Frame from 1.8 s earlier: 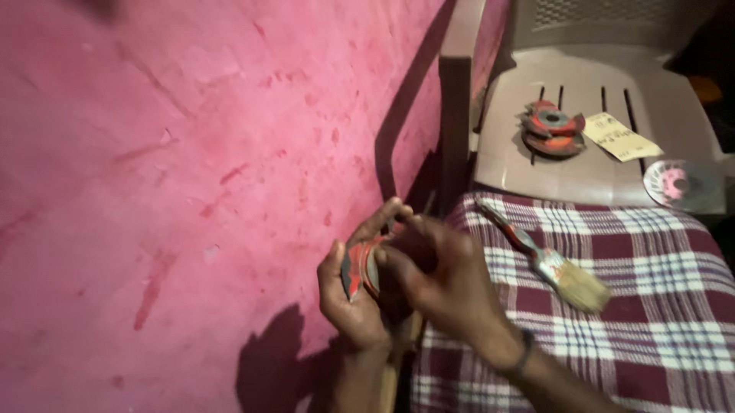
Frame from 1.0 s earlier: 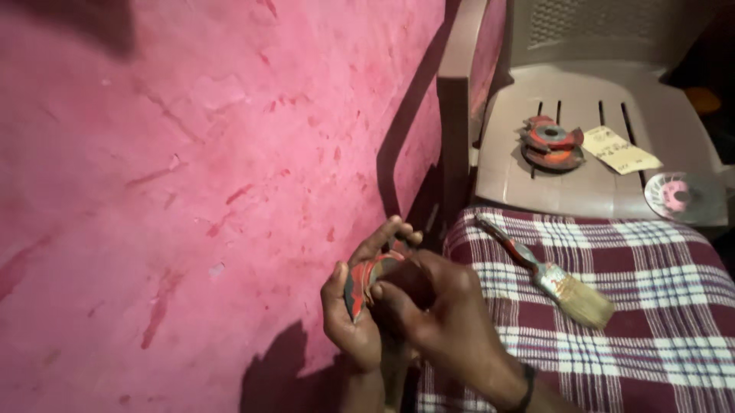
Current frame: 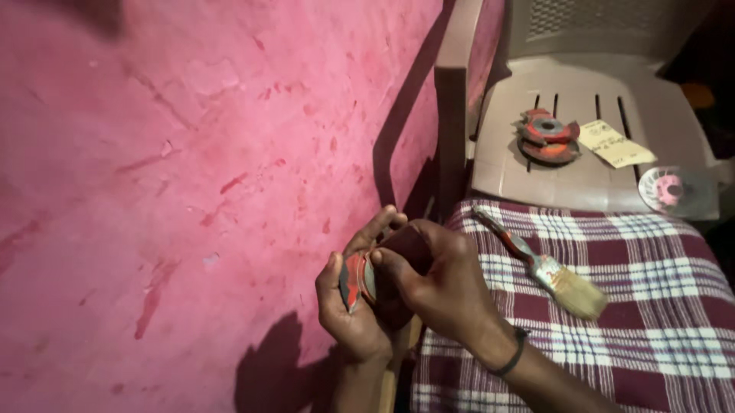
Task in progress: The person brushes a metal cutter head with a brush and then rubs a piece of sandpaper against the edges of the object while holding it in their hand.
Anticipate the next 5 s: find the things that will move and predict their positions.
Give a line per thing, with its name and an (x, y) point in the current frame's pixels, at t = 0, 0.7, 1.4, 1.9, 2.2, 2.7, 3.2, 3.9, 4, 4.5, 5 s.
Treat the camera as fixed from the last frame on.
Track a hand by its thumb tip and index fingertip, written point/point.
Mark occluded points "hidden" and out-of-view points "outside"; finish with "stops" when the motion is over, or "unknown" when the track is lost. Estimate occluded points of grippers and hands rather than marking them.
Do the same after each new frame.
small piece of brown sandpaper: (404, 252) (405, 273) (404, 260) (403, 280) (404, 281) (407, 255) (407, 258) (404, 256) (402, 279) (405, 255) (402, 263)
right hand: (383, 262)/(394, 257) (381, 277)/(391, 276) (378, 264)/(387, 260) (378, 274)/(388, 271) (377, 278)/(386, 266) (385, 264)/(391, 259) (384, 267)/(394, 265) (379, 268)/(389, 262) (375, 274)/(381, 262) (381, 267)/(389, 259) (383, 270)/(391, 263)

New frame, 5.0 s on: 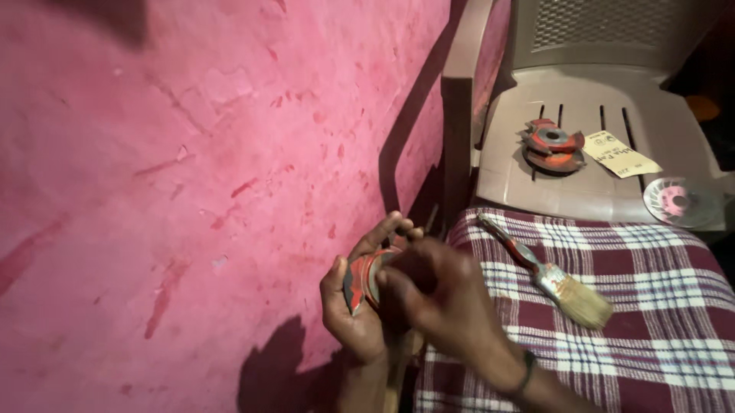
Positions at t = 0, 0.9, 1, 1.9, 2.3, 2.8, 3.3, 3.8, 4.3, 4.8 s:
red three-winged metal cutter head: (373, 280) (371, 283) (374, 287) (372, 288) (383, 281) (383, 291) (385, 277) (412, 273) (409, 263) (391, 275)
small piece of brown sandpaper: (410, 271) (408, 261) (414, 263) (411, 265) (414, 288) (431, 240) (421, 241) (455, 198) (467, 192) (474, 195)
left hand: (337, 263)/(396, 223) (341, 264)/(400, 225) (342, 263)/(400, 224) (340, 265)/(398, 225) (342, 260)/(396, 222) (340, 263)/(392, 221) (310, 285)/(344, 212) (359, 275)/(400, 231) (363, 264)/(405, 233) (327, 263)/(372, 232)
right hand: (390, 277)/(399, 270) (387, 271)/(397, 265) (388, 273)/(395, 263) (388, 274)/(396, 264) (392, 283)/(403, 270) (412, 238)/(415, 243) (433, 231)/(425, 236) (447, 187)/(447, 208) (459, 174)/(456, 189) (465, 183)/(464, 190)

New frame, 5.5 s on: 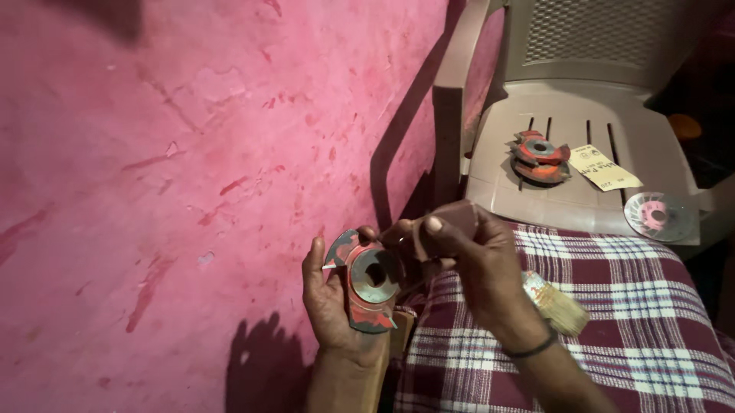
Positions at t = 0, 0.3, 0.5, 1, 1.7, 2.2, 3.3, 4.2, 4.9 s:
red three-winged metal cutter head: (372, 278) (362, 275) (360, 274) (362, 275) (361, 271) (358, 264) (366, 277) (366, 273) (360, 267)
small piece of brown sandpaper: (444, 229) (403, 275) (391, 290) (387, 281) (385, 273) (392, 256) (399, 287) (395, 279) (391, 256)
left hand: (312, 241)/(365, 232) (308, 243)/(365, 227) (311, 244)/(367, 225) (326, 249)/(380, 226) (332, 247)/(380, 224) (326, 249)/(375, 222) (321, 248)/(372, 219) (328, 250)/(378, 222) (333, 248)/(380, 223)
right hand: (436, 222)/(435, 223) (386, 286)/(385, 278) (369, 302)/(373, 292) (369, 290)/(378, 276) (378, 283)/(386, 267) (376, 273)/(383, 267) (373, 280)/(383, 275) (371, 279)/(381, 268) (374, 269)/(382, 261)

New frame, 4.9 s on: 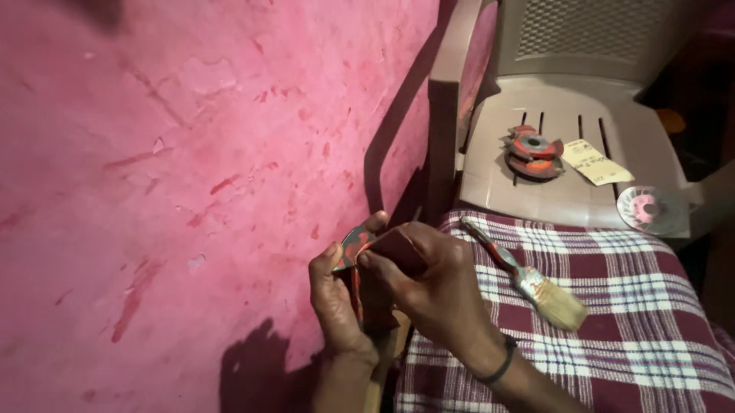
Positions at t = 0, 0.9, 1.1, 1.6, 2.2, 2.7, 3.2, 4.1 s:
red three-winged metal cutter head: (359, 264) (360, 264) (373, 275) (365, 267) (361, 264) (365, 269) (368, 271) (361, 268)
small piece of brown sandpaper: (392, 252) (394, 254) (401, 286) (395, 270) (392, 261) (395, 276) (397, 286) (392, 273)
right hand: (374, 265)/(383, 258) (374, 269)/(382, 263) (375, 286)/(382, 275) (372, 285)/(380, 274) (374, 278)/(380, 265) (372, 282)/(385, 270) (369, 290)/(380, 279) (371, 288)/(378, 274)

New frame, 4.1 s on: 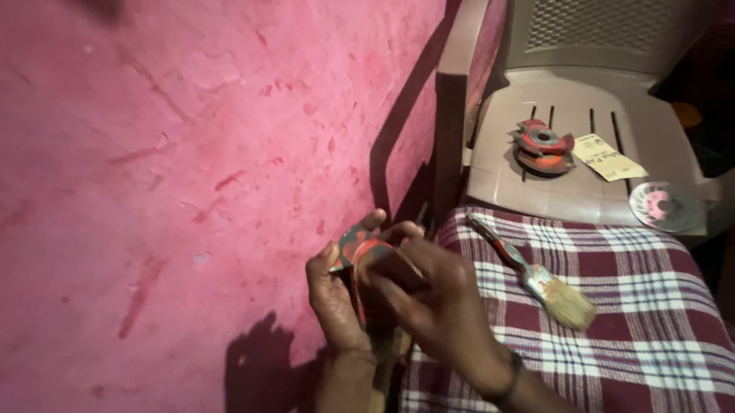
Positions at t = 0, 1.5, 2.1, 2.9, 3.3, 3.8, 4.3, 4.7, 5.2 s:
small piece of brown sandpaper: (397, 272) (393, 252) (390, 259) (398, 282) (397, 284) (398, 252) (398, 278) (398, 257) (401, 284)
right hand: (376, 287)/(383, 273) (375, 267)/(383, 255) (371, 273)/(375, 258) (382, 289)/(383, 266) (381, 288)/(381, 270) (386, 268)/(388, 241) (382, 284)/(380, 265) (385, 270)/(390, 257) (387, 291)/(385, 273)

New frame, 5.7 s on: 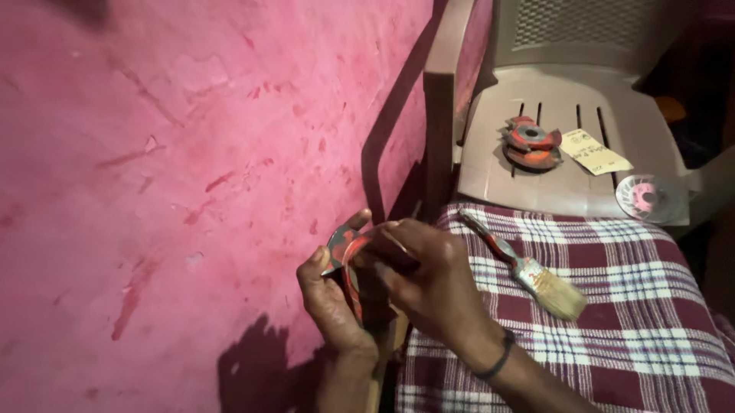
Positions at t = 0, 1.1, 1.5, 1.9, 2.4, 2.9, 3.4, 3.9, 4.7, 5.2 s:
red three-winged metal cutter head: (353, 263) (353, 265) (362, 274) (364, 271) (358, 265) (367, 270) (356, 265) (365, 271) (358, 259) (363, 269)
small piece of brown sandpaper: (387, 251) (385, 251) (392, 275) (389, 286) (390, 250) (394, 289) (388, 251) (392, 285) (386, 257) (391, 268)
left hand: (317, 253)/(358, 223) (322, 255)/(367, 220) (319, 250)/(365, 217) (323, 251)/(369, 217) (326, 246)/(368, 217) (322, 253)/(369, 217) (321, 251)/(366, 217) (318, 252)/(365, 216) (323, 249)/(369, 216) (326, 248)/(372, 216)
right hand: (376, 271)/(377, 256) (375, 267)/(377, 249) (377, 289)/(371, 261) (375, 286)/(373, 263) (378, 266)/(378, 246) (379, 288)/(376, 265) (374, 268)/(381, 252) (377, 289)/(375, 266) (375, 276)/(376, 251) (377, 281)/(382, 262)

